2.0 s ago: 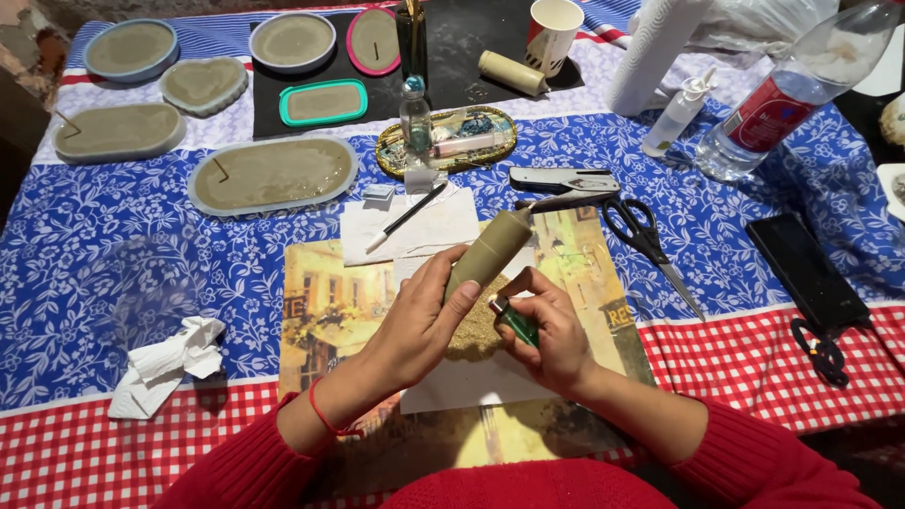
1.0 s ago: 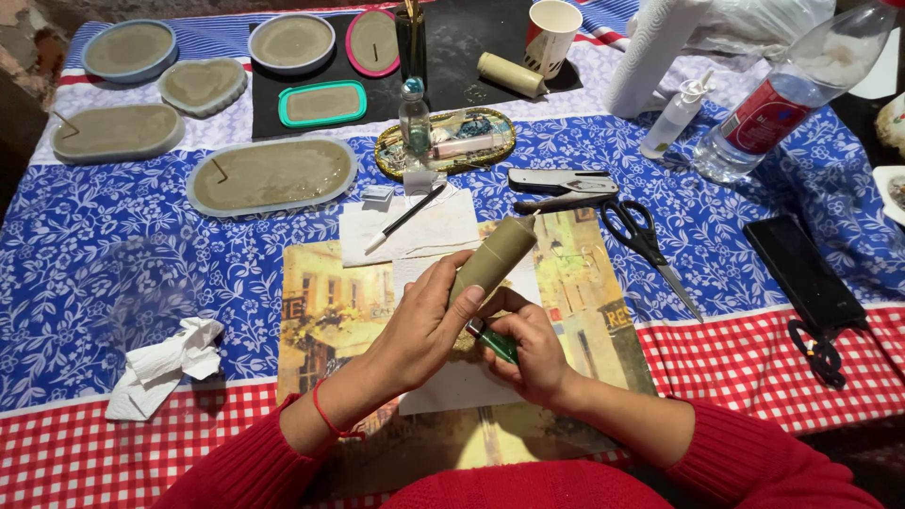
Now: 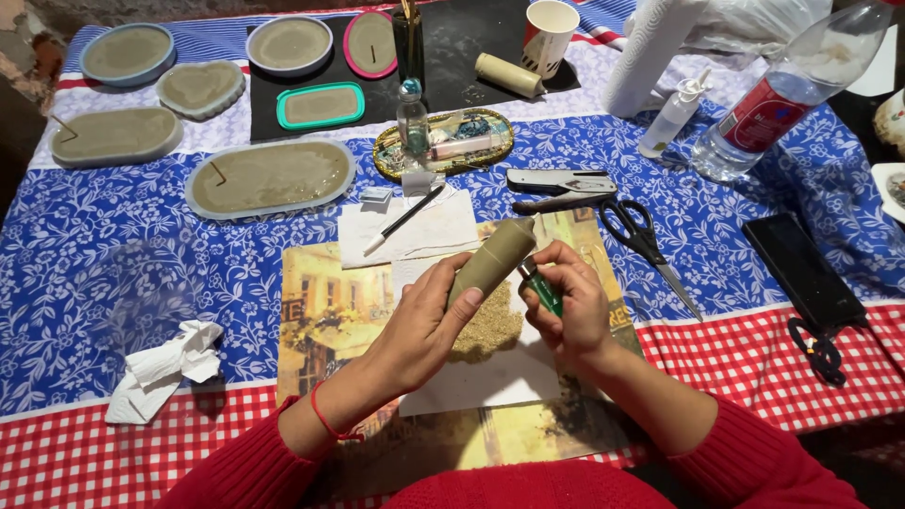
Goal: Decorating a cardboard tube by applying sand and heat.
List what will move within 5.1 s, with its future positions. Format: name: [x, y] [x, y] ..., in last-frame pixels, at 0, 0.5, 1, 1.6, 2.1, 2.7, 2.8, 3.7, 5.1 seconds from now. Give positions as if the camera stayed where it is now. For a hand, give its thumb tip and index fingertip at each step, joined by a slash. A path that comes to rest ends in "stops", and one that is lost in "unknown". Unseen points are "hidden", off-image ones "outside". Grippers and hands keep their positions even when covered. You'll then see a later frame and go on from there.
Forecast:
green lighter: [540, 287] [525, 303] [492, 344] [538, 292] [521, 313] [501, 331] [513, 318] [519, 314] [517, 311]
left hand: [476, 292]/[472, 259] [476, 292]/[473, 260] [475, 291]/[475, 261] [476, 293]/[474, 262] [476, 294]/[474, 261] [476, 293]/[476, 260] [477, 292]/[475, 260] [468, 282]/[487, 269] [460, 273]/[486, 279]
right hand: [549, 268]/[539, 263] [532, 286]/[518, 274] [497, 326]/[479, 315] [545, 274]/[535, 267] [528, 293]/[509, 281] [507, 314]/[487, 306] [518, 299]/[496, 288] [525, 293]/[506, 282] [523, 290]/[509, 282]

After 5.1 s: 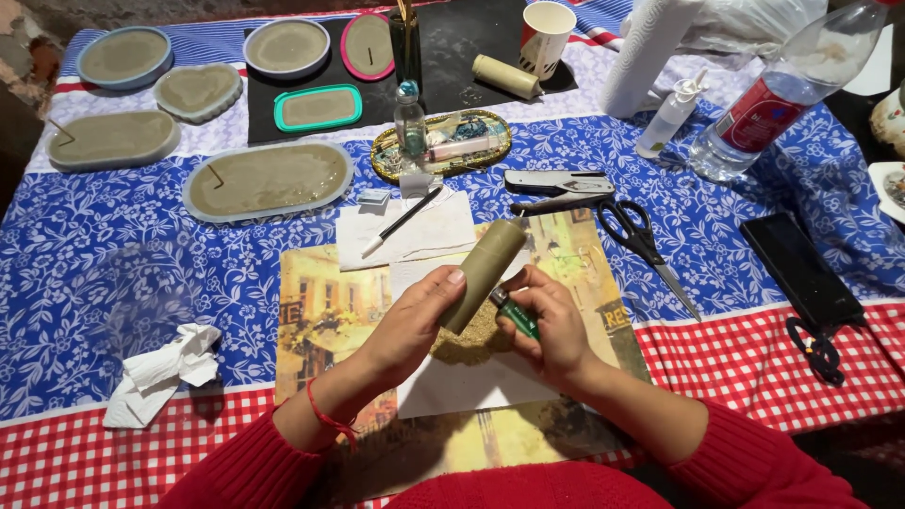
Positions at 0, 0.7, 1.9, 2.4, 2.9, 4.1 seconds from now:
green lighter: [515, 314] [506, 327] [512, 320] [545, 283] [503, 332] [509, 329]
right hand: [520, 292]/[506, 285] [507, 309]/[494, 304] [515, 299]/[497, 291] [550, 267]/[540, 258] [505, 310]/[490, 303] [512, 306]/[502, 304]

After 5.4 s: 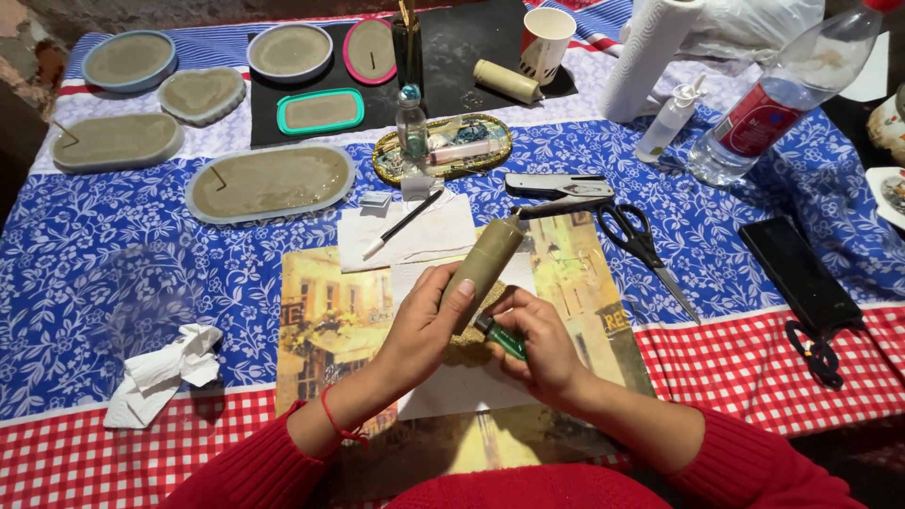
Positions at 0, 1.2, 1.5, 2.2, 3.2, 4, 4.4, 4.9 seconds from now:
olive-tan candle-like tube: [481, 273] [471, 303] [481, 310] [460, 295] [464, 302] [469, 304] [463, 301] [483, 309]
green lighter: [501, 336] [587, 244] [586, 244] [580, 244] [579, 248] stops
left hand: [466, 283]/[476, 268] [471, 333]/[457, 286] [481, 346]/[466, 293] [467, 318]/[435, 268] [486, 340]/[439, 268] [502, 359]/[446, 272] [491, 341]/[434, 262] [518, 379]/[462, 282]
right hand: [506, 315]/[494, 311] [600, 227]/[585, 203] [599, 228]/[583, 204] [593, 229]/[577, 205] [590, 234]/[574, 208] stops

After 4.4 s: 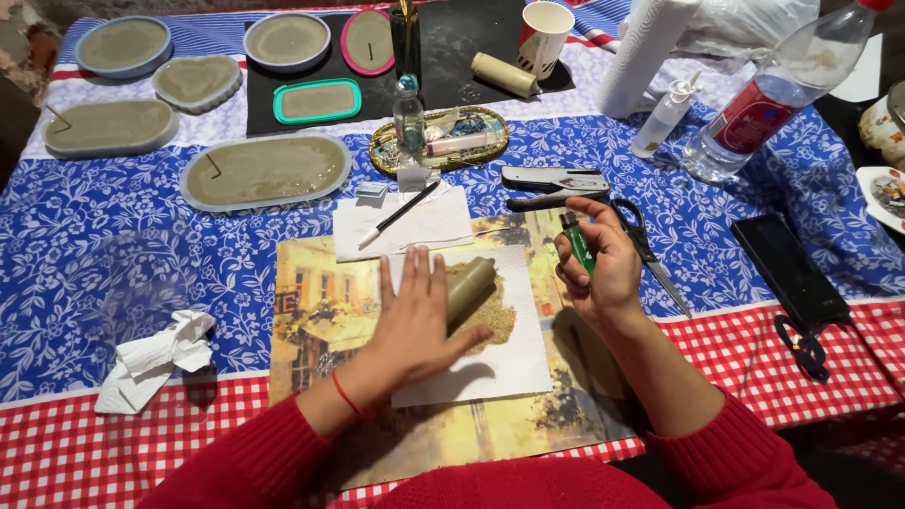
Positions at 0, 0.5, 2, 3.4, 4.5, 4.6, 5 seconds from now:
olive-tan candle-like tube: [464, 293] [483, 300] [459, 297] [459, 286] stops
green lighter: [577, 243] [577, 244] [551, 261] [525, 286] [509, 307] [509, 302] [500, 323]
left hand: [491, 332]/[435, 253] [517, 370]/[463, 273] [451, 287]/[465, 295] [440, 272]/[469, 259] stops
right hand: [588, 229]/[572, 203] [587, 230]/[571, 203] [557, 244]/[541, 220] [526, 266]/[506, 254] [510, 291]/[493, 281] [511, 289]/[491, 278] [502, 306]/[490, 303]

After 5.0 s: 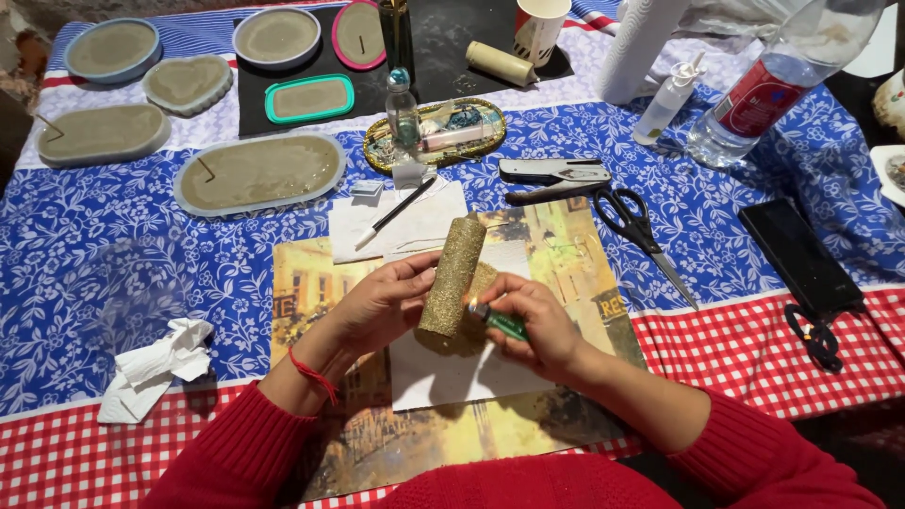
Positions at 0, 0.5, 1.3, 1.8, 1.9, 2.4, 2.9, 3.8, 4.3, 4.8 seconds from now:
green lighter: [499, 321] [505, 314] [522, 286] [503, 316] [500, 320] [485, 349] [510, 304] [508, 310] [515, 300] [509, 312]
left hand: [433, 271]/[463, 255] [435, 279]/[466, 263] [437, 289]/[472, 272] [435, 283]/[469, 269] [434, 281]/[468, 268] [433, 276]/[463, 262] [436, 280]/[468, 267] stops
right hand: [500, 304]/[488, 302] [504, 296]/[491, 293] [524, 269]/[513, 264] [504, 298]/[493, 295] [499, 304]/[490, 300] [485, 329]/[479, 327] [512, 287]/[500, 283] [510, 291]/[499, 287] [517, 284]/[504, 280] [510, 294]/[499, 293]

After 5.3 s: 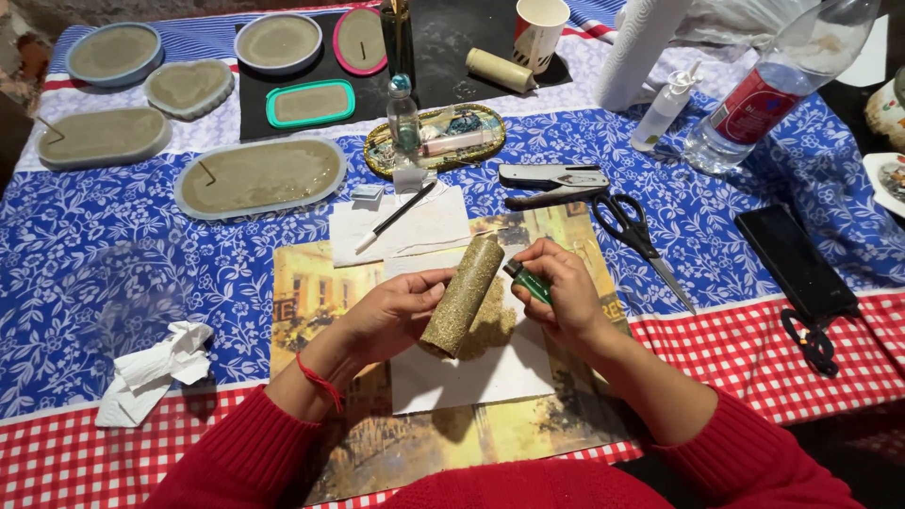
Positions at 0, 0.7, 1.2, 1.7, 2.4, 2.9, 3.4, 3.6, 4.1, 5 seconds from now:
green lighter: [530, 281] [499, 338] [524, 294] [516, 309] [524, 292] [511, 311] [489, 350] [502, 324] [525, 288] [515, 309]
right hand: [530, 265]/[521, 261] [499, 318]/[493, 315] [526, 277]/[514, 272] [517, 291]/[506, 289] [526, 276]/[514, 272] [511, 293]/[501, 291] [490, 330]/[482, 329] [501, 309]/[493, 308] [526, 273]/[516, 269] [516, 293]/[505, 292]

